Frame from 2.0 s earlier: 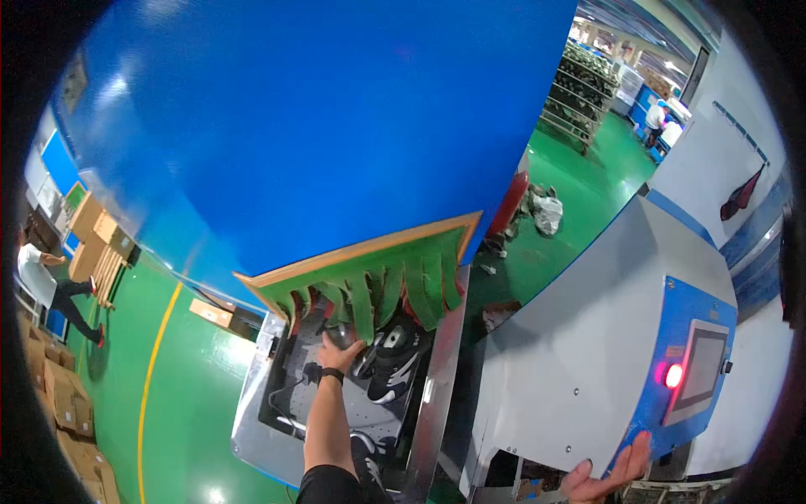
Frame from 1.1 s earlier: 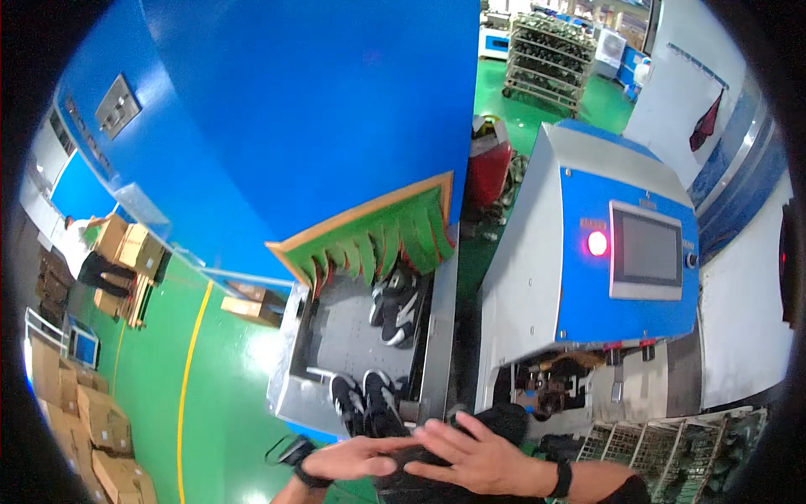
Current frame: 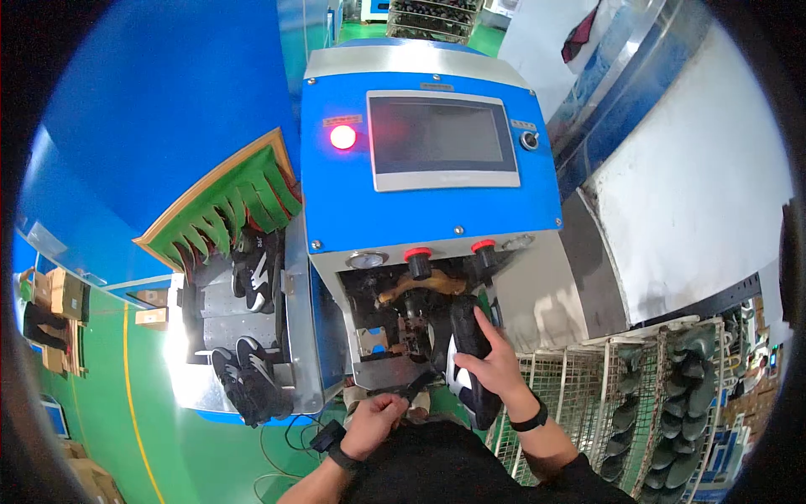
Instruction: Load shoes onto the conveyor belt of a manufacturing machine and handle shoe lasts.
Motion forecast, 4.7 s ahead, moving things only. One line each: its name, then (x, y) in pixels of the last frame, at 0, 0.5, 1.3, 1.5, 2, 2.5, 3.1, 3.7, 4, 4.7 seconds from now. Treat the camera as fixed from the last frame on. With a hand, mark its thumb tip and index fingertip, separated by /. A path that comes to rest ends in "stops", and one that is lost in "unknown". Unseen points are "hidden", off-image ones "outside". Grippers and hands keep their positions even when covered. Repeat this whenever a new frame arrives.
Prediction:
black and white sneaker: (470, 363) (442, 336) (449, 413) (437, 435) (369, 437) (469, 465) (473, 443) (476, 422) (399, 425) (249, 385)
dark green shoe last: hidden hidden (414, 340) (414, 340) (428, 362) (584, 457) hidden hidden hidden hidden
left hand: (405, 401)/(406, 413) (388, 367)/(394, 372) (414, 386)/(427, 413) (419, 404)/(423, 435) (354, 433)/(355, 435) (455, 458)/(446, 446) (510, 430)/(483, 407) (482, 451)/(460, 431) (397, 466)/(377, 450) (274, 428)/(261, 418)
right hand: (458, 361)/(477, 311) (428, 329)/(439, 286) (450, 425)/(473, 397) (452, 440)/(461, 416) (428, 393)/(426, 367) (545, 483)/(566, 447) unknown

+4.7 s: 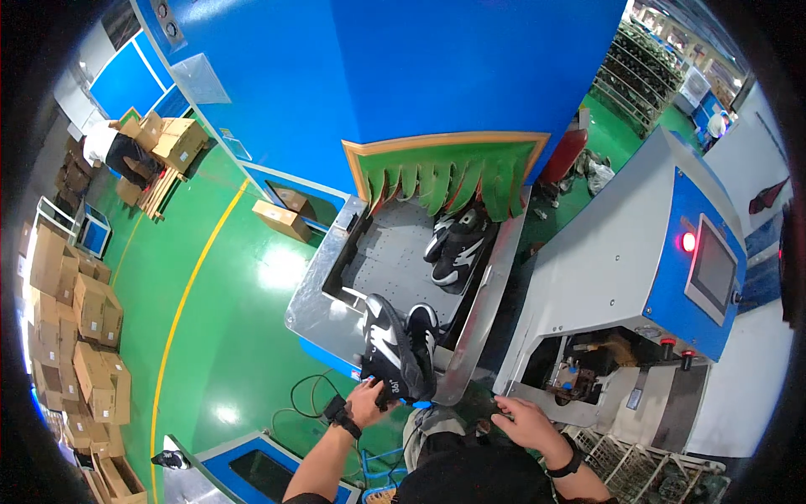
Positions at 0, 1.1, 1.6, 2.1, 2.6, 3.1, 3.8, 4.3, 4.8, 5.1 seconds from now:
black and white sneaker: (390, 349) outside outside outside outside outside outside outside outside hidden
black and white sneaker: hidden (559, 477) (561, 469) (507, 481) (481, 498) outside outside outside outside hidden
left hand: (395, 401)/(383, 384) outside outside outside outside outside outside outside (356, 501)/(358, 497) (377, 480)/(373, 478)
right hand: (495, 418)/(498, 397) (552, 472)/(542, 461) (538, 484)/(555, 441) (501, 482)/(515, 445) (508, 463)/(504, 452) (484, 496)/(454, 470) (504, 434)/(490, 411) (520, 418)/(514, 410) (558, 422)/(556, 412) (576, 420)/(573, 416)

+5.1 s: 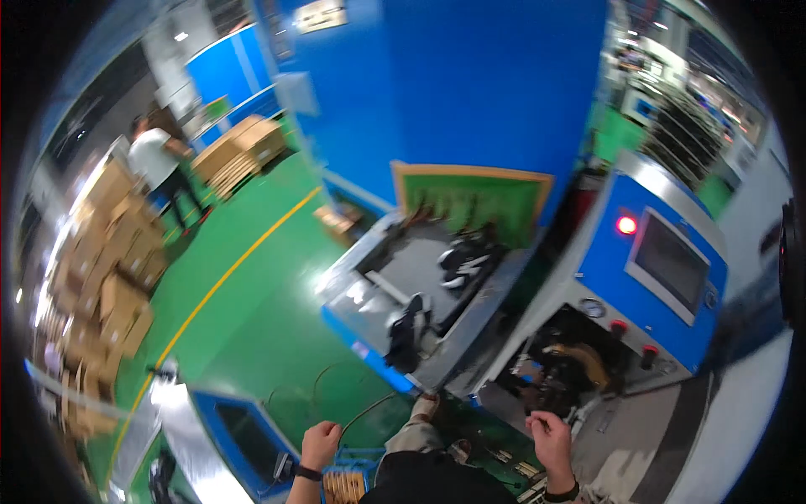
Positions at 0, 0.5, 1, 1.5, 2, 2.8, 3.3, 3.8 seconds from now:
black and white sneaker: (407, 333) (407, 333) (407, 333) (407, 333) (407, 333) (417, 330) (406, 323) (355, 291)
black and white sneaker: (467, 263) (472, 250) (479, 254) (524, 340) (544, 448) (564, 408) (570, 403) (537, 436)
left hand: (339, 423)/(337, 426) (462, 269)/(453, 263) (473, 275)/(463, 258) (485, 363)/(471, 316) (510, 457)/(501, 449) (414, 382)/(407, 370) (385, 354)/(377, 348) (454, 361)/(455, 379)
right hand: (538, 420)/(535, 416) (581, 290)/(609, 273) (581, 312)/(608, 293) (514, 371)/(553, 331) (532, 457)/(564, 420) (557, 398)/(592, 374) (564, 397)/(606, 379) (510, 454)/(549, 441)

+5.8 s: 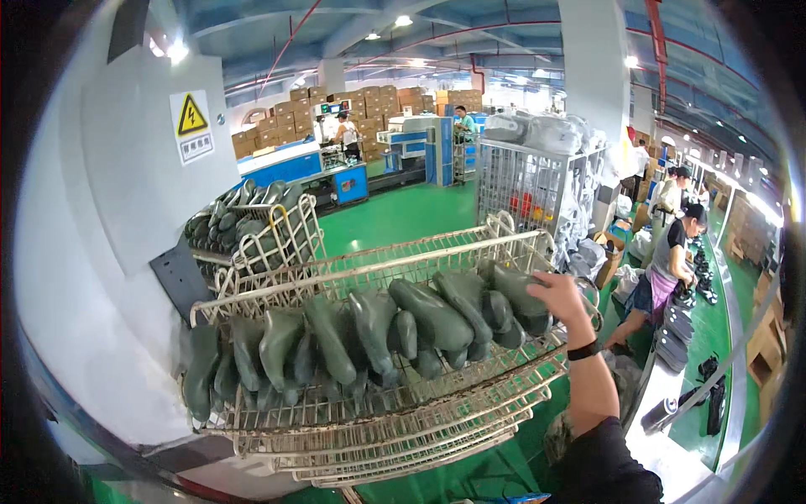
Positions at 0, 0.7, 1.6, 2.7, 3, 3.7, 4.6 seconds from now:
right hand: (531, 293)/(537, 275) (368, 404)/(369, 390) unknown

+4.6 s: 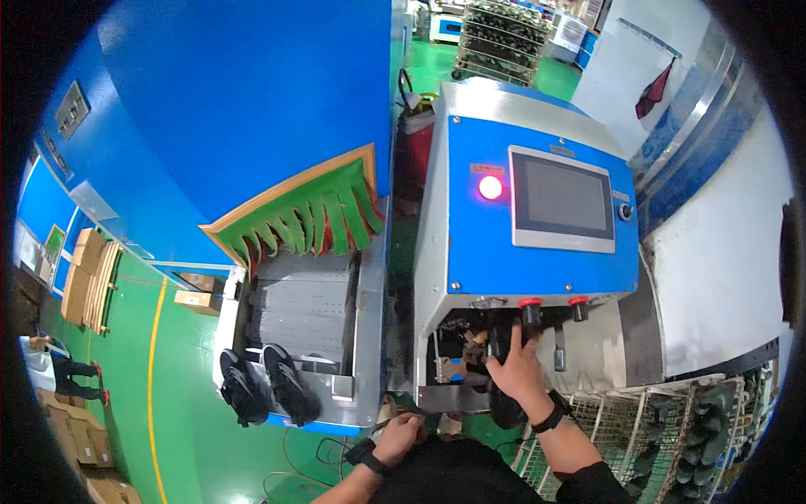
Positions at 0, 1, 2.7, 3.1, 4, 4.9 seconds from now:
black and white sneaker: (505, 372) (478, 474) hidden (482, 462) (290, 362) hidden
left hand: (421, 416)/(425, 427) (465, 434)/(459, 458) outside/(551, 475) (418, 450)/(422, 446) (305, 392)/(297, 387) (308, 272)/(291, 264)
right hand: (495, 361)/(518, 320) (511, 447)/(535, 424) unknown

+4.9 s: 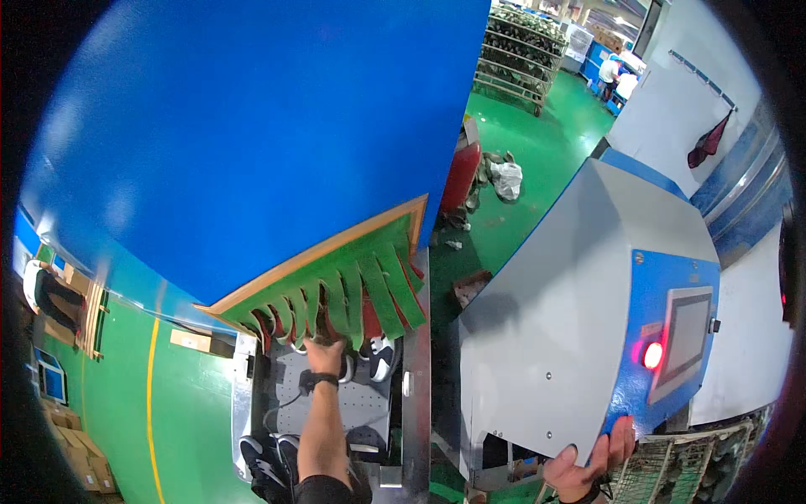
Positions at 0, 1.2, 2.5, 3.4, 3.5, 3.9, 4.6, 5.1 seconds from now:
black and white sneaker: (327, 334) outside (590, 503) hidden hidden hidden outside outside
dark green shoe last: hidden hidden hidden (601, 472) (638, 488) hidden hidden hidden
left hand: (340, 342)/(318, 332) outside (502, 483)/(504, 486) (503, 493)/(503, 496) (508, 491)/(507, 494) outside outside outside
right hand: (574, 453)/(606, 433) (589, 498)/(577, 486) (568, 451)/(596, 424) outside/(587, 482) outside/(630, 495) unknown

